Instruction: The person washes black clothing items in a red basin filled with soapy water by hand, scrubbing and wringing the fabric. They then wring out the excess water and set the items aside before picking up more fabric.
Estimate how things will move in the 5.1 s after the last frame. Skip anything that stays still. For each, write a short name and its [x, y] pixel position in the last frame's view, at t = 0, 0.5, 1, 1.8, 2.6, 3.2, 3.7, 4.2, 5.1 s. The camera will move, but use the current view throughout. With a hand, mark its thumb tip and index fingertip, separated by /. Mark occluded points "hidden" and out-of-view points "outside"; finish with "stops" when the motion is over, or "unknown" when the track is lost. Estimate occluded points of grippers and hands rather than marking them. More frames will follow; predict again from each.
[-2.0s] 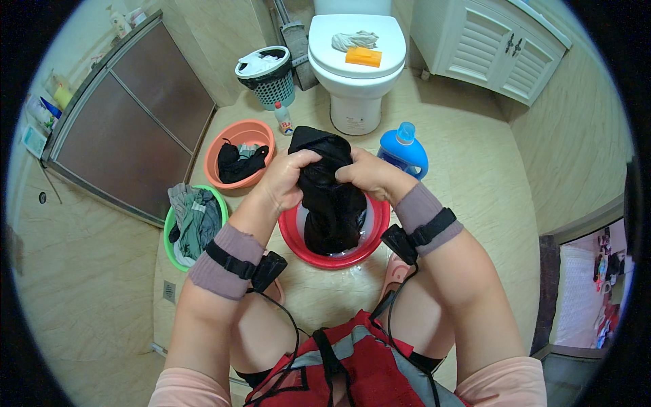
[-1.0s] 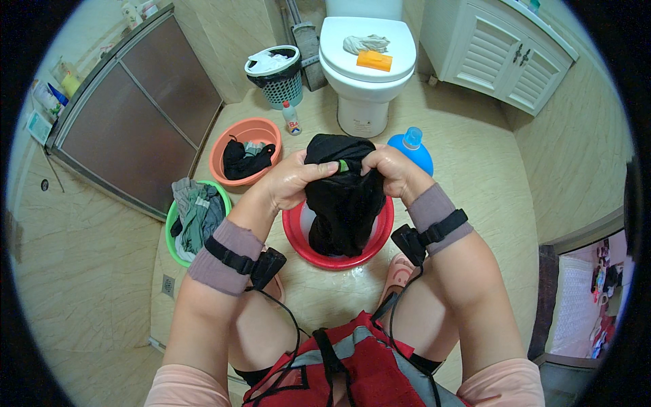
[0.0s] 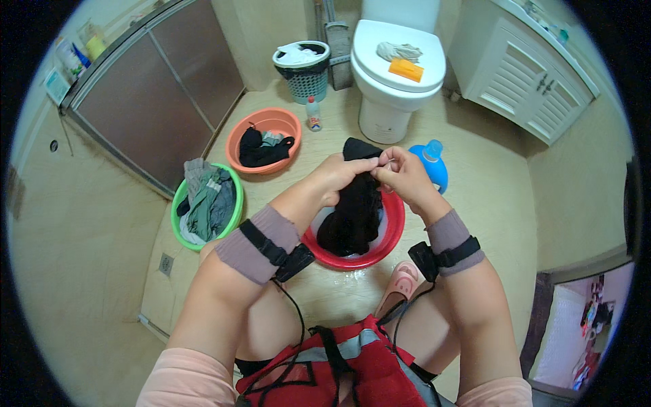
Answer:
black trousers: [354, 208] [368, 205] [372, 211] [349, 186] [363, 181] [369, 180] [368, 178] [349, 191] [341, 183]
small green packet: [416, 184] [431, 190] [511, 251] [515, 268] stops
left hand: [376, 160]/[378, 166] [379, 157]/[378, 162] [383, 163]/[382, 165] [353, 128]/[355, 130] [322, 140]/[327, 137] [338, 187]/[337, 187] [335, 175]/[337, 168] [316, 125]/[332, 130] [309, 117]/[322, 121]
right hand: [371, 172]/[380, 166] [440, 194]/[435, 195] [483, 221]/[478, 221] [368, 210]/[373, 197] [420, 130]/[413, 122] [413, 114]/[401, 100] [423, 114]/[412, 101] [386, 139]/[380, 135] [361, 154]/[359, 156]

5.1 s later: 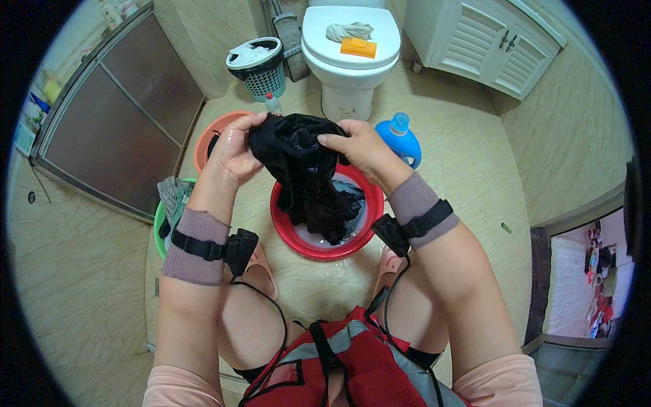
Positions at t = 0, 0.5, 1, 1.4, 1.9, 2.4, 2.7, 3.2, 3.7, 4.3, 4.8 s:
black trousers: [307, 173] [307, 172] [318, 185] [327, 176] [353, 161] [360, 153] [355, 168] [314, 159] [322, 193] [343, 162] [357, 161]
left hand: [263, 113]/[276, 114] [267, 107]/[283, 111] [294, 107]/[309, 110] [317, 130]/[324, 134] [336, 184]/[340, 168] [344, 203]/[345, 194] [310, 168]/[312, 163] [252, 111]/[261, 106] [323, 157]/[322, 158] [335, 196]/[333, 179] [327, 215]/[327, 200]
right hand: [322, 140]/[321, 142] [324, 132]/[331, 126] [318, 153]/[331, 140] [341, 122]/[332, 110] [371, 95]/[366, 79] [388, 93]/[382, 73] [393, 96]/[387, 75] [377, 126]/[370, 119] [330, 144]/[319, 145] [368, 123]/[356, 105] [400, 104]/[393, 88]

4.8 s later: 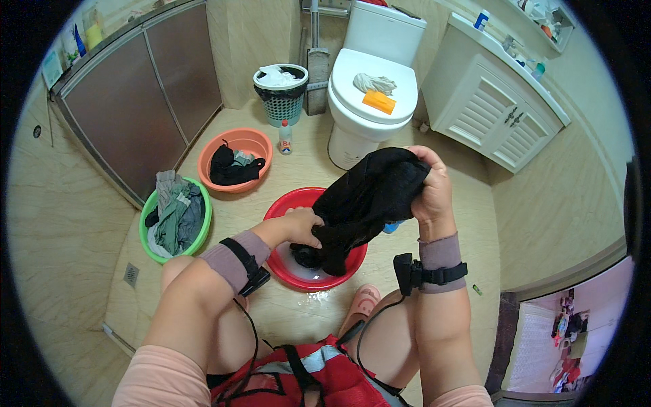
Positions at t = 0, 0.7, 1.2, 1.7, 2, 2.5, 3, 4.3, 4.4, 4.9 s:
black trousers: [358, 206] [372, 211] [362, 207] [342, 209] [332, 207] [310, 208] [323, 213] [326, 206] [325, 201] [337, 203]
left hand: [317, 249]/[320, 234] [327, 236]/[330, 229] [312, 224]/[307, 216] [302, 203]/[302, 186] [291, 170]/[285, 163] [275, 129]/[282, 143] [331, 163]/[327, 173] [299, 167]/[300, 158] [303, 160]/[303, 151] [328, 155]/[329, 146]
right hand: [409, 166]/[407, 151] [414, 169]/[409, 156] [417, 167]/[412, 150] [426, 173]/[419, 155] [415, 179]/[405, 162] [361, 213]/[348, 200] [348, 181]/[339, 179] [348, 176]/[354, 168] [341, 178]/[349, 169] [342, 173]/[358, 158]

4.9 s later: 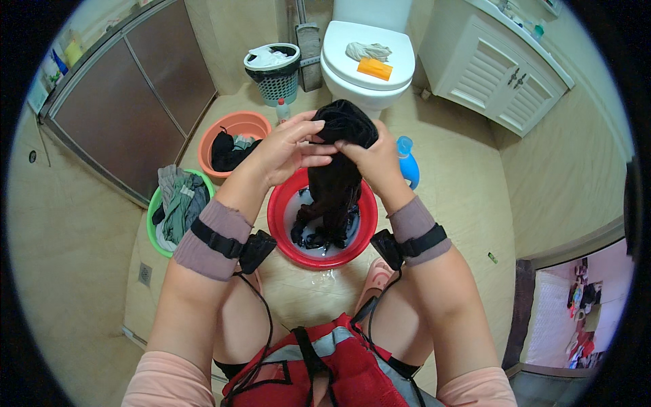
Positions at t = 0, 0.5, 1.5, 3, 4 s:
black trousers: [336, 175] [357, 133] [330, 118] [299, 100] [302, 122]
left hand: [320, 126]/[321, 117] [357, 188]/[338, 125] [284, 74]/[313, 67] [218, 58]/[233, 47] [226, 68]/[250, 56]
right hand: [338, 143]/[353, 127] [390, 101]/[369, 90] [340, 167]/[338, 145] [358, 139]/[371, 135] [332, 194]/[330, 168]

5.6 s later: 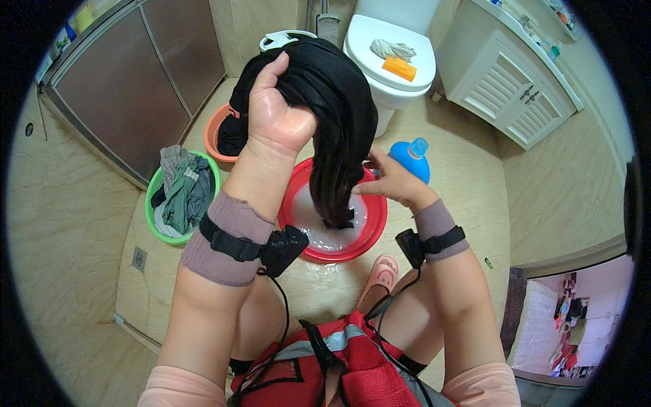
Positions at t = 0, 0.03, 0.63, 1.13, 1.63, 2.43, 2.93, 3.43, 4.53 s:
black trousers: [336, 112] [338, 114] [357, 124] [345, 120] [351, 127] [350, 195] [335, 205] [341, 210] [335, 207]
left hand: [285, 53]/[308, 45] [288, 55]/[312, 47] [284, 82]/[301, 72] [299, 75]/[321, 67] [286, 93]/[309, 82] [346, 206]/[341, 186] [346, 187]/[347, 173] [350, 215]/[340, 206] [335, 241]/[335, 234]
right hand: [360, 186]/[358, 154] [351, 191]/[349, 152] [387, 144]/[393, 127] [359, 162]/[337, 191] [401, 119]/[391, 112] [352, 146]/[347, 146] [350, 145]/[340, 150] [333, 171]/[336, 173] [334, 159]/[331, 164]

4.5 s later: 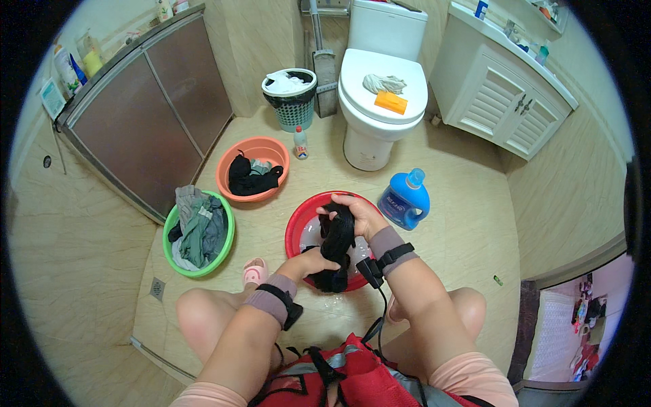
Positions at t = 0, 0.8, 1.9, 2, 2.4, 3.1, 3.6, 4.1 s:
black trousers: [337, 242] [337, 249] [341, 254] [336, 256] [334, 258] [335, 257] [334, 240] [346, 248]
left hand: [339, 273]/[340, 266] [328, 228]/[338, 235] [314, 229]/[314, 231] [322, 233]/[314, 233] [317, 229]/[324, 232] [311, 232]/[309, 236] [307, 223]/[321, 224] [333, 227]/[330, 225]
right hand: [333, 197]/[331, 203] [344, 256]/[335, 230] [358, 240]/[362, 221] [351, 246]/[347, 230] [332, 242]/[331, 229] [345, 244]/[354, 236] [313, 257]/[314, 246] [356, 219]/[348, 222]

